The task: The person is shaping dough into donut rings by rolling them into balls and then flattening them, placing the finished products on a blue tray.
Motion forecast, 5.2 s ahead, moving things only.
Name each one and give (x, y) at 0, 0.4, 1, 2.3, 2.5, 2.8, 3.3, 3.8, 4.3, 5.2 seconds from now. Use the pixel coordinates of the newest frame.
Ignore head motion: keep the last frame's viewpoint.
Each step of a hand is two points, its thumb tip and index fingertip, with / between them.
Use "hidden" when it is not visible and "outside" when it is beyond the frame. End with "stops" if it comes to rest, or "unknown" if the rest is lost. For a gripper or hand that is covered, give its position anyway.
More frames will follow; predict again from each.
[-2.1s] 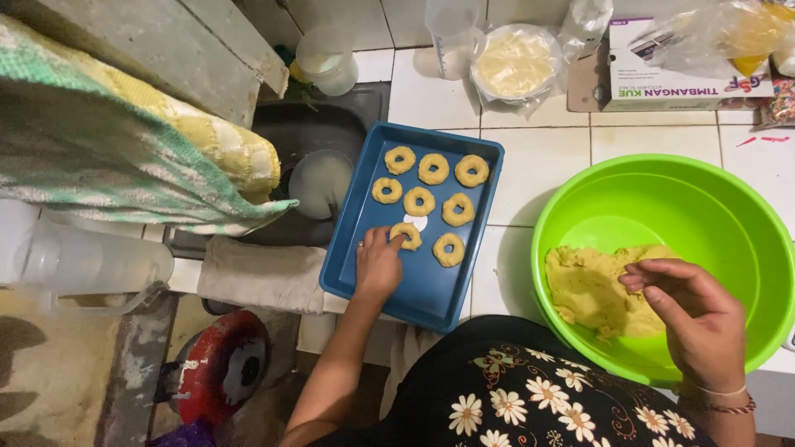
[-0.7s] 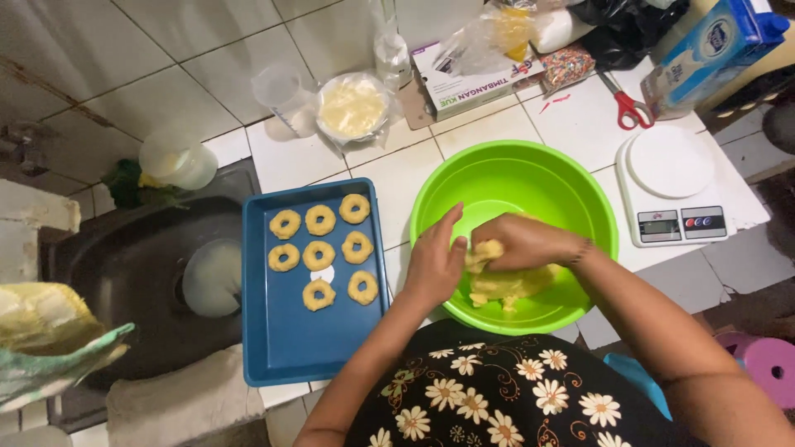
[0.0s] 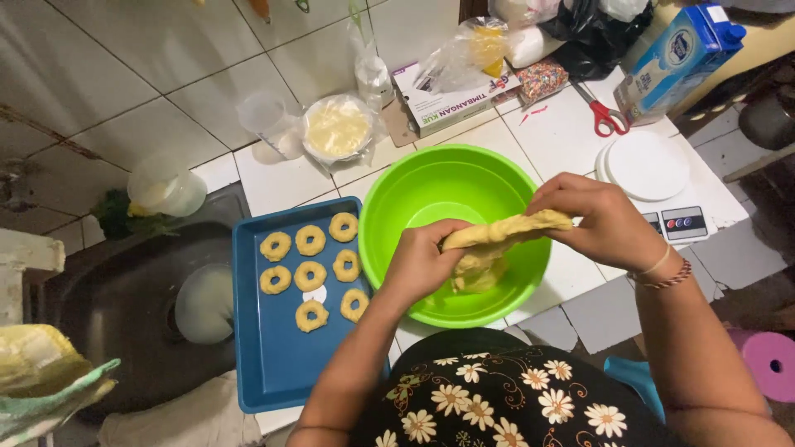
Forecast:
large lump of yellow dough: (489, 246) (462, 254) (499, 260) (483, 253) stops
dough ring: (312, 315) (312, 315) (312, 315) (316, 316) (320, 312) (370, 275) (476, 229) (470, 223) (492, 212) (475, 211)
left hand: (462, 245)/(478, 230) (446, 259)/(439, 218) (501, 275)/(476, 233) (312, 313)/(297, 313) (318, 314)/(311, 317) (374, 278)/(360, 259) (483, 240)/(473, 231) (476, 223)/(468, 216) (497, 235)/(480, 206) (487, 218)/(476, 207)
right hand: (533, 234)/(525, 214) (483, 234)/(471, 220) (522, 273)/(508, 269) (535, 223)/(535, 224) (533, 234)/(530, 233) (499, 241)/(488, 233) (485, 234)/(477, 211) (488, 241)/(473, 204) (498, 218)/(477, 184) (489, 229)/(469, 189)

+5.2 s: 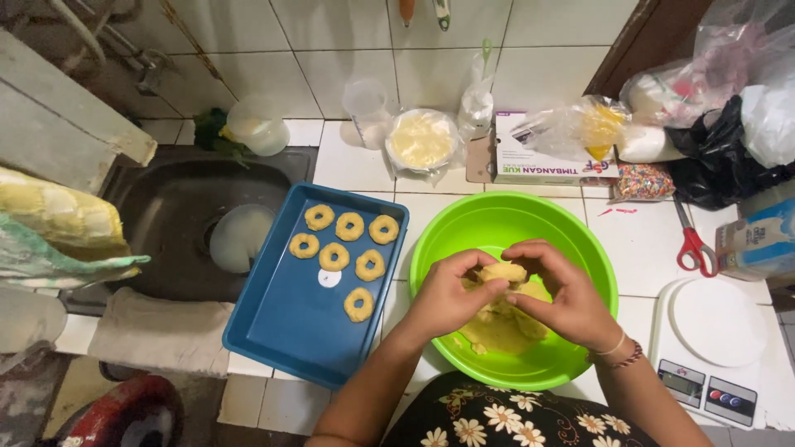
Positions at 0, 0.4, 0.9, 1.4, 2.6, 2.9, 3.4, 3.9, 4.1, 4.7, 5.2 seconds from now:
dough ring: (502, 274) (380, 257) (326, 277) (321, 289) stops
left hand: (510, 287)/(504, 271) (384, 260)/(375, 249) (326, 272)/(323, 278) (313, 282)/(305, 285) (350, 300)/(333, 272) (337, 294)/(316, 271) (327, 307)/(323, 289) (317, 310)/(325, 295) (315, 304)/(326, 285) (320, 284)/(320, 277) (310, 286)/(301, 267)
right hand: (508, 298)/(507, 251) (529, 308)/(520, 279) (545, 327)/(535, 303) (549, 328)/(541, 309) (556, 332)/(546, 313) (559, 334)/(551, 313) (417, 299)/(409, 293) (357, 294)/(333, 284) (345, 290)/(330, 286) stops

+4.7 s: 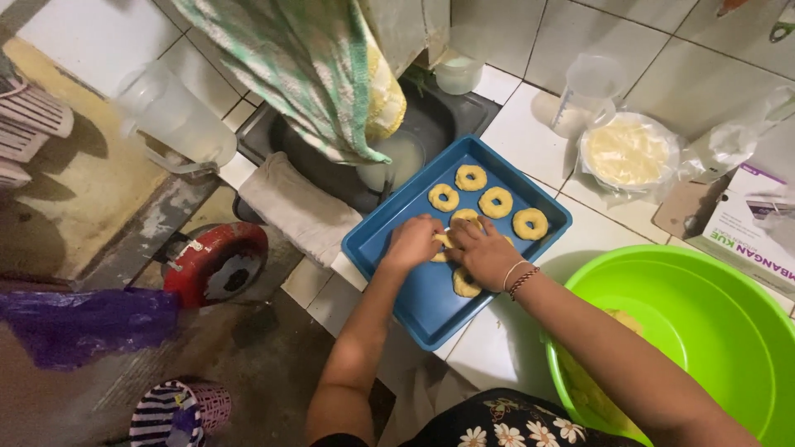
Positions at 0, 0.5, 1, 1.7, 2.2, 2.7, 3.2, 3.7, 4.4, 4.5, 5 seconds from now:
large lump of yellow dough: (594, 379) (594, 379) (594, 379) (594, 379) (594, 379) (594, 379) (654, 408) (632, 388) stops
small dough ball: hidden hidden hidden hidden hidden hidden (695, 395) (594, 338) (592, 307) (594, 307) (596, 313)
left hand: (438, 243)/(440, 236) (431, 240)/(430, 218) (432, 251)/(422, 245) (423, 255)/(433, 254) (485, 253)/(503, 242) (599, 352)/(629, 354) (644, 387)/(667, 339) (624, 301)/(641, 338) (592, 271)/(632, 278) (594, 270)/(633, 274) (602, 281)/(643, 296)
right hand: (462, 263)/(453, 254) (463, 262)/(451, 251) (462, 259)/(458, 251) (531, 242)/(502, 240) (617, 392)/(605, 344) (624, 405)/(652, 390) outside/(784, 389) (682, 424)/(670, 388) (588, 403)/(584, 399) (584, 407)/(565, 393) (600, 403)/(592, 392)

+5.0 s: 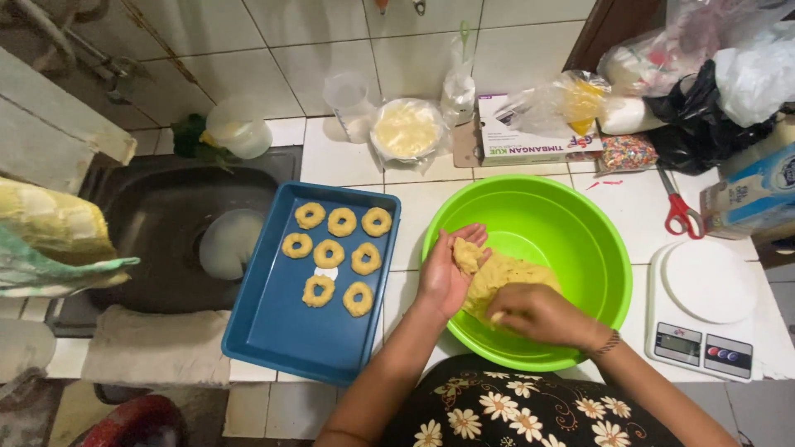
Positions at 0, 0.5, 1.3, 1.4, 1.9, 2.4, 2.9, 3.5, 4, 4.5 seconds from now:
small dough ball: (467, 256) (473, 259) (712, 282) stops
left hand: (442, 231)/(474, 223) (451, 234)/(482, 228) (468, 245)/(476, 227) (469, 246)/(477, 229) (473, 244)/(484, 235) (483, 256)/(485, 240) (507, 273)/(499, 243) (519, 290)/(519, 254) (531, 300)/(531, 292) (527, 296)/(527, 291)
right hand: (496, 322)/(486, 318) (519, 273)/(512, 251) (779, 303)/(775, 277) outside outside (585, 258)/(580, 247) (512, 285)/(493, 271) (622, 264)/(623, 254) (547, 309)/(546, 311) (751, 260)/(752, 254)

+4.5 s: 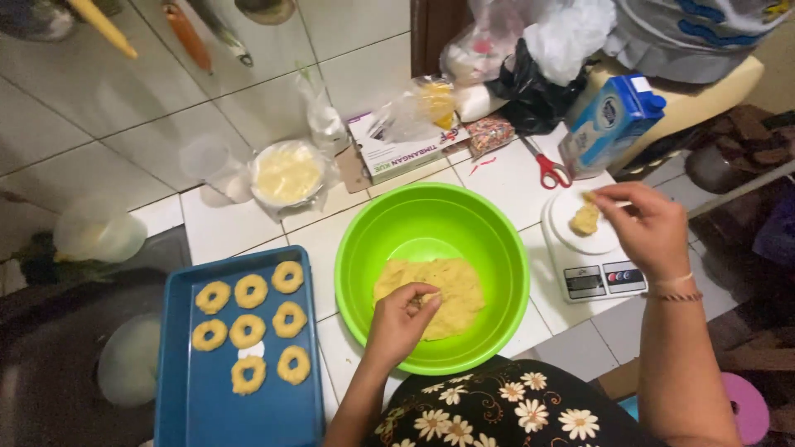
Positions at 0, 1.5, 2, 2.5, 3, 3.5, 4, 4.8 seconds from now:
left hand: (438, 300)/(439, 294) (434, 298)/(439, 292) (435, 299)/(438, 292) (422, 294)/(400, 262) (424, 296)/(406, 264) stops
right hand: (594, 200)/(592, 194) (650, 206)/(640, 196) (645, 202)/(635, 195) (489, 255)/(476, 243) (432, 298)/(430, 294) (458, 255)/(449, 234) (591, 234)/(603, 224) (629, 195)/(651, 193)

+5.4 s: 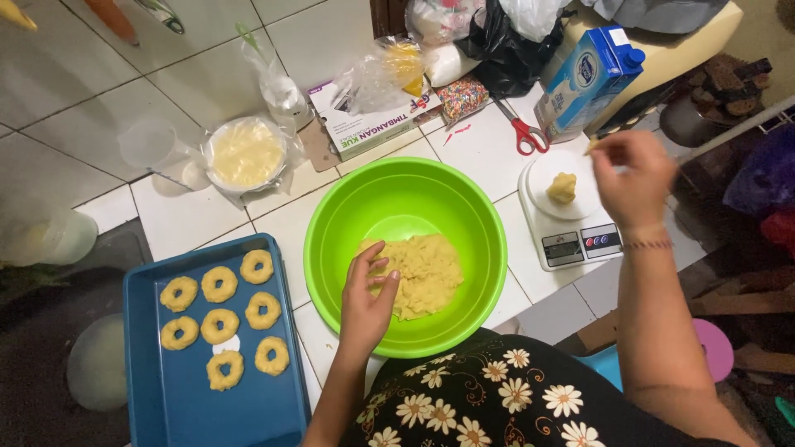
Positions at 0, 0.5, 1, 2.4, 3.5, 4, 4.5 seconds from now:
left hand: (395, 273)/(384, 245) (392, 276)/(380, 246) (391, 275)/(381, 246) (391, 276)/(383, 248) (392, 275)/(384, 248) (409, 257)/(397, 230) (411, 232)/(418, 188)
right hand: (597, 145)/(595, 148) (572, 209)/(563, 188) (570, 189)/(569, 181) (580, 235)/(568, 187) (529, 212)/(528, 208) unknown

